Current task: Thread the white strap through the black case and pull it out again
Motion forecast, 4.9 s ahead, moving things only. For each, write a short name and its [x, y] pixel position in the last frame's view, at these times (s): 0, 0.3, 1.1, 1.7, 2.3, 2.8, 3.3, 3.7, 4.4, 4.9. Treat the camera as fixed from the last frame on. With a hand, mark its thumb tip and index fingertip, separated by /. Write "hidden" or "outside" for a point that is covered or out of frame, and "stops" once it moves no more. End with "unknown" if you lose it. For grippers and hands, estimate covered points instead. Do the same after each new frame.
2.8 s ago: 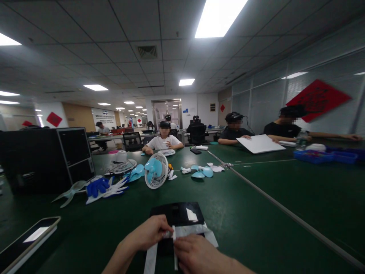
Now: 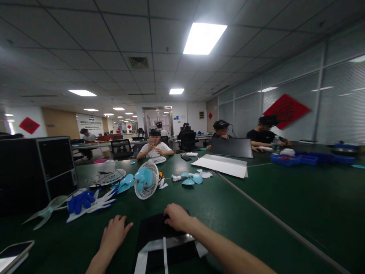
black glossy case: [168, 241] [193, 227] [257, 226] [254, 227] [254, 227] [254, 227] [254, 227] [254, 227] [268, 229] [278, 250]
white strap: [171, 241] [187, 227] [245, 221] [248, 222] [241, 192] [225, 192] [228, 197] stops
right hand: [167, 223]/[165, 218] [195, 209]/[194, 208] [260, 213]/[262, 216] [264, 242]/[264, 237] [252, 207]/[248, 205] [231, 199]/[227, 200] [256, 219]/[256, 218] [251, 219]/[254, 220] [269, 209]/[270, 214] [284, 232]/[280, 230]

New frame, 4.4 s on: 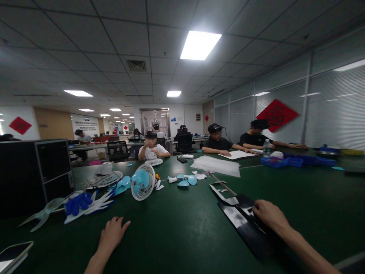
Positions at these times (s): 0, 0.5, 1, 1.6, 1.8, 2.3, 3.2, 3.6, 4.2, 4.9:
black glossy case: [251, 224] [257, 241] [179, 242] [164, 238] stops
white strap: [220, 195] [220, 195] [220, 195] [220, 195] [220, 195] [220, 195] [215, 192] [220, 198] [225, 192] [177, 190]
left hand: [128, 222]/[123, 219] [128, 221]/[124, 218] [133, 218]/[129, 213] [151, 237]/[148, 218] [150, 236]/[148, 218] [149, 235]/[146, 218] [149, 235]/[146, 218] [148, 235]/[146, 218] [149, 238]/[146, 217] [128, 201]/[132, 195]
right hand: [255, 207]/[255, 211] [266, 227]/[263, 225] [182, 223]/[177, 221] [179, 230]/[177, 210] [182, 231]/[179, 212] [180, 230]/[178, 214] [215, 202]/[215, 196] [223, 203]/[223, 204] [229, 200]/[227, 203] [196, 197]/[194, 199]

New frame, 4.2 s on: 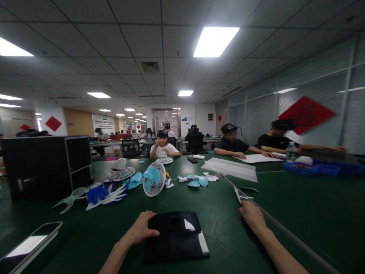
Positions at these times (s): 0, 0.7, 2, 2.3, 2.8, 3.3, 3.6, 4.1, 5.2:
white strap: [240, 197] [190, 190] [177, 238] stops
left hand: [159, 233]/[157, 214] [140, 196]/[144, 191] [155, 243]/[151, 244] [155, 242]/[152, 243] [155, 244]/[156, 240] [163, 240]/[173, 241] [162, 241]/[174, 241] [161, 243]/[174, 243] [161, 242]/[171, 244]
right hand: [244, 206]/[241, 209] [208, 198]/[205, 200] [198, 233]/[196, 235] [198, 233]/[195, 233] [199, 235]/[196, 234] [195, 233]/[192, 232] outside/[169, 252] outside/[167, 251] [173, 268]/[168, 254]

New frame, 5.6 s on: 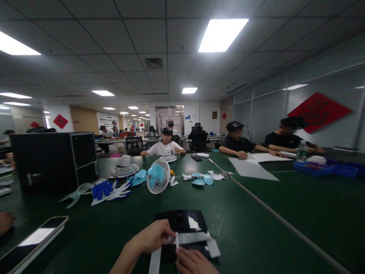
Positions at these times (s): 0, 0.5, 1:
left hand: [164, 241]/[177, 243] [165, 231]/[173, 233] [142, 215]/[139, 209]
right hand: outside/[175, 263] [187, 234]/[179, 223] [178, 215]/[177, 207]

